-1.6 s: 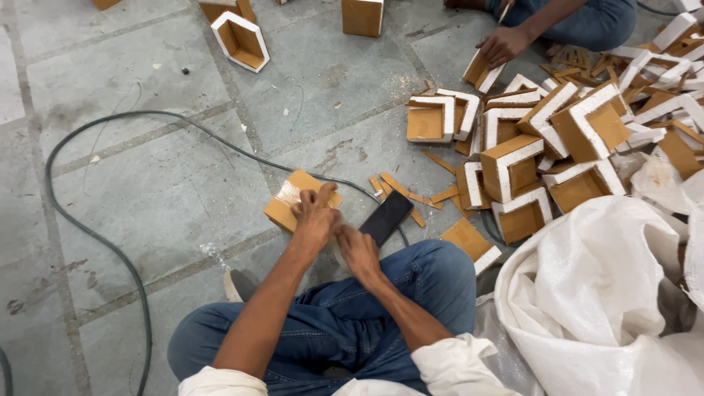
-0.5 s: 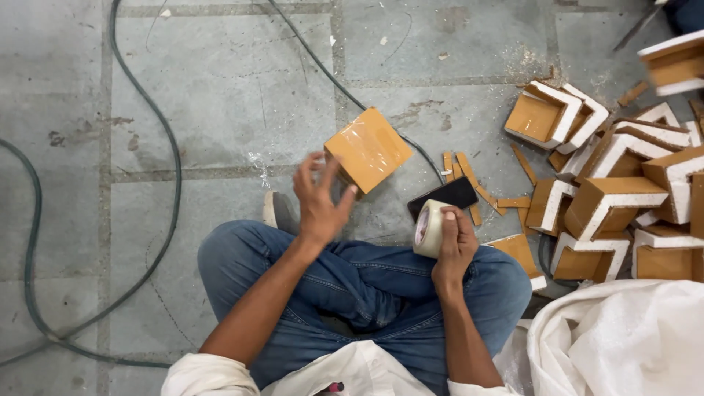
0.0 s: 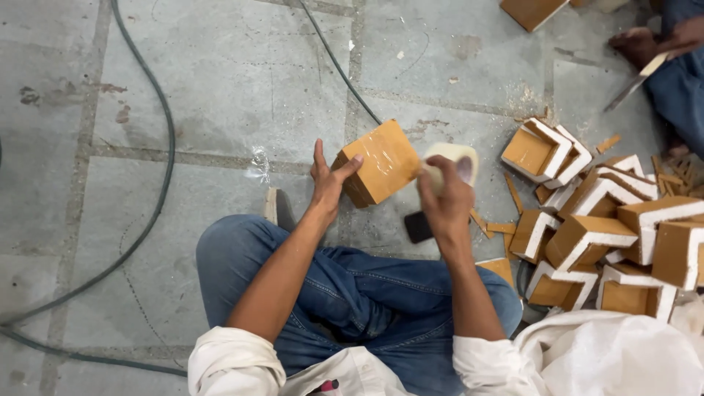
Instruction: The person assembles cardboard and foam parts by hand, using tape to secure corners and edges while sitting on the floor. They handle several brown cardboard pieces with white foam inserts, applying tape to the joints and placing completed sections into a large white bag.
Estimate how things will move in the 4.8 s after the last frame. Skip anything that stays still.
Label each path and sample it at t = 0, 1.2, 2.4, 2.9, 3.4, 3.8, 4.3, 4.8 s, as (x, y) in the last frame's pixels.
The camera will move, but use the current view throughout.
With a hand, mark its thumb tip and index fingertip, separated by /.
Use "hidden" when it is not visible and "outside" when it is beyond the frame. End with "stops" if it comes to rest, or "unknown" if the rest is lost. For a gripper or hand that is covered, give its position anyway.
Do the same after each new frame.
U-shaped cardboard and foam assembly: (377, 164) (368, 166) (341, 169) (343, 168) (335, 168) (335, 168) (324, 170) (327, 168)
roll of clear tape: (451, 167) (406, 155) (386, 212) (409, 216) (413, 227) (371, 191) (357, 185) (359, 185)
left hand: (359, 158)/(315, 141) (327, 162)/(327, 162) (351, 164)/(320, 126) (362, 165)/(341, 138) (417, 229)/(411, 204) (283, 91)/(283, 93) (295, 145)/(295, 150) (305, 138)/(300, 135)
right hand: (428, 169)/(440, 160) (363, 170)/(375, 156) (376, 198)/(381, 192) (400, 193)/(400, 195) (419, 209)/(407, 188) (368, 195)/(360, 193) (352, 191)/(347, 189) (347, 186)/(342, 185)

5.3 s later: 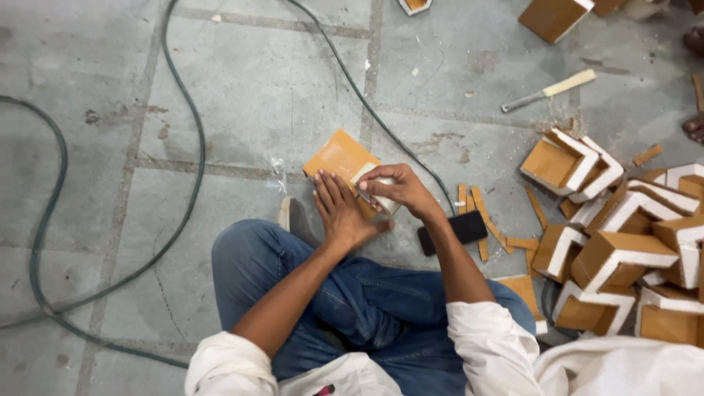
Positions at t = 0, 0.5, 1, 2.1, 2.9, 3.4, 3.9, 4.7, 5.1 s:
U-shaped cardboard and foam assembly: (345, 172) (345, 170) (351, 172) (360, 169) (362, 169) (353, 169) (355, 168) (346, 159) (346, 163)
roll of clear tape: (376, 188) (382, 194) (403, 221) (396, 215) (395, 217) (395, 224) (399, 234) (403, 227) (420, 240)
left hand: (393, 225)/(333, 173) (384, 209)/(326, 168) (383, 204)/(328, 168) (367, 166)/(335, 121) (369, 152)/(336, 117) (401, 200)/(407, 184) (393, 203)/(400, 199) (383, 180)/(382, 182) (394, 190)/(410, 160)
right hand: (365, 187)/(360, 186) (367, 190)/(363, 189) (383, 208)/(380, 211) (385, 203)/(406, 195) (387, 199)/(399, 188) (391, 203)/(405, 177) (384, 214)/(402, 205) (387, 230)/(384, 224) (422, 220)/(414, 220)

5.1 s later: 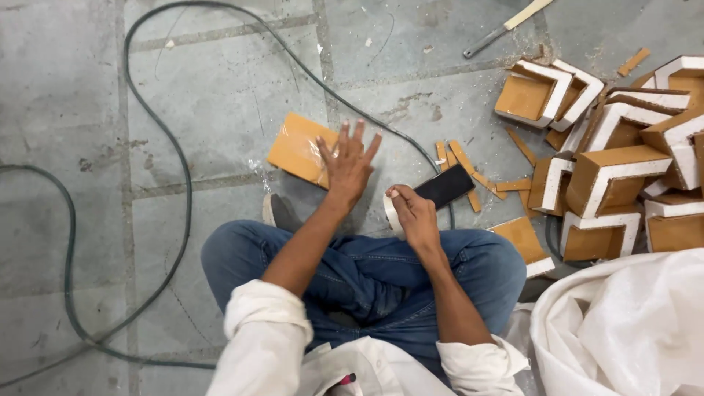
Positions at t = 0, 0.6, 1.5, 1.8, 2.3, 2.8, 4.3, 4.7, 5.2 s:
U-shaped cardboard and foam assembly: (312, 153) (312, 148) (325, 147) (325, 147) (326, 151) (329, 156) (330, 157) (346, 175) (352, 181)
roll of clear tape: (396, 213) (389, 202) (364, 223) (347, 197) (343, 195) (340, 195) (355, 203) (356, 208) (325, 188)
left hand: (370, 169)/(377, 135) (318, 167)/(316, 163) (371, 223)/(357, 195) (307, 149)/(309, 146) (305, 143)/(302, 142) (314, 164)/(307, 155) (355, 185)/(338, 168) (344, 177)/(338, 176) (331, 158)/(338, 175)
right hand: (392, 192)/(387, 194) (392, 183)/(386, 180) (363, 203)/(356, 180) (348, 216)/(336, 200) (339, 206)/(334, 204) (337, 206)/(331, 205) (349, 209)/(352, 191) (351, 209)/(364, 184) (316, 182)/(323, 167)

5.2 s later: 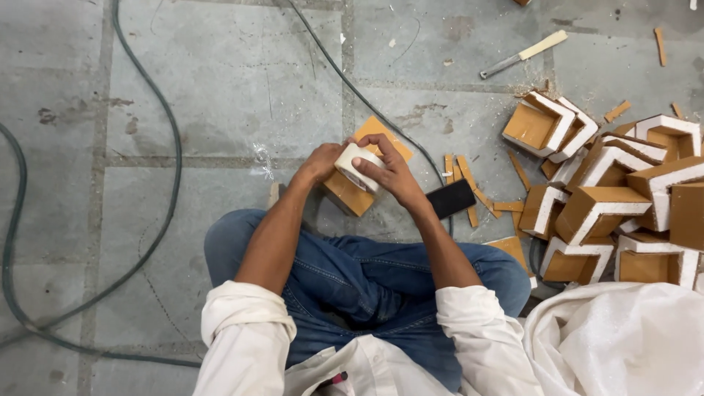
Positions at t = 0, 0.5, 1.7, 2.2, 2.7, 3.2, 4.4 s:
U-shaped cardboard and foam assembly: (365, 167) (366, 164) (371, 158) (389, 149) (392, 154) (399, 161) (390, 182)
roll of clear tape: (360, 167) (385, 204) (398, 206) (434, 216) (435, 206) (442, 200) (387, 194)
left hand: (349, 141)/(350, 159) (356, 140)/(346, 162) (349, 120)/(336, 149) (343, 104)/(368, 133) (347, 108)/(366, 143) (350, 113)/(375, 137) (380, 150)/(382, 133)
right hand: (354, 160)/(359, 146) (372, 189)/(366, 187) (393, 214)/(388, 202) (429, 223)/(424, 214) (421, 214)/(419, 206) (435, 201)/(445, 201) (382, 170)/(406, 143)

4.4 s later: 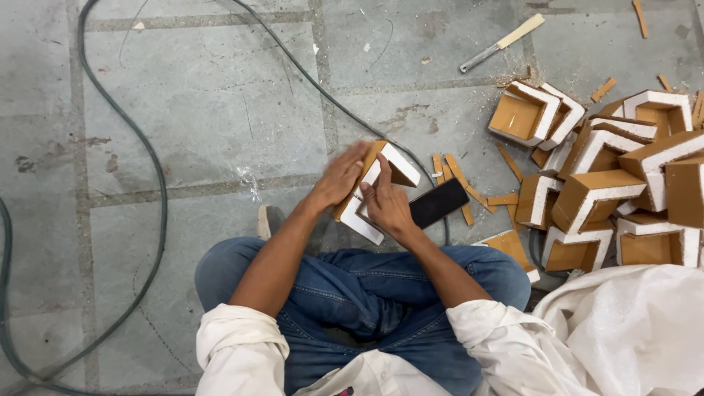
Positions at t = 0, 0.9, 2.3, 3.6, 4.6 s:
U-shaped cardboard and foam assembly: (374, 191) (360, 174) (360, 179) (345, 160) (358, 163)
roll of clear tape: (371, 206) (354, 191) (365, 209) (422, 214) (436, 203)
left hand: (360, 161)/(361, 142) (342, 173)/(334, 149) (363, 187)/(366, 182) (336, 144)/(338, 135) (343, 153)/(328, 149)
right hand: (362, 183)/(384, 152) (347, 193)/(366, 142) (356, 197)/(352, 198) (421, 193)/(410, 197) (434, 189)/(423, 189)

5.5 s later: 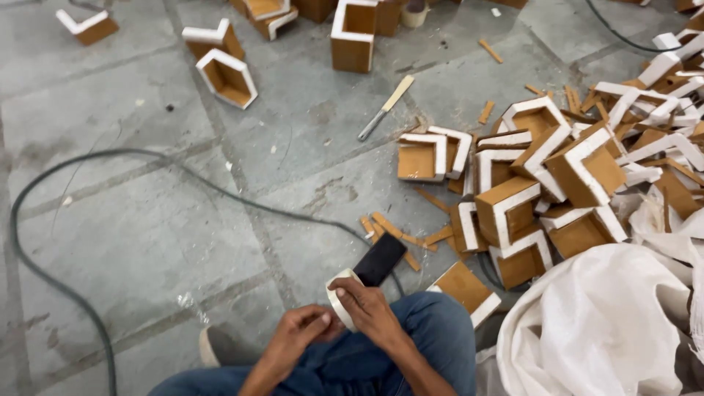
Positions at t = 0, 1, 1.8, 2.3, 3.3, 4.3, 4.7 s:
roll of clear tape: (345, 299) (272, 373) (278, 363) (289, 341) (292, 351) (295, 346) (212, 350)
cardboard and foam corner piece: hidden hidden hidden hidden hidden outside (275, 257)
left hand: (326, 317)/(335, 318) (311, 316)/(317, 297) (310, 320)/(307, 305) (308, 308)/(306, 300) (321, 313)/(321, 302) (327, 310)/(326, 295) (270, 324)/(226, 253)
right hand: (339, 289)/(333, 286) (266, 385)/(239, 372) (666, 333)/(655, 329) outside outside (658, 291)/(703, 304) (312, 260)/(313, 262)

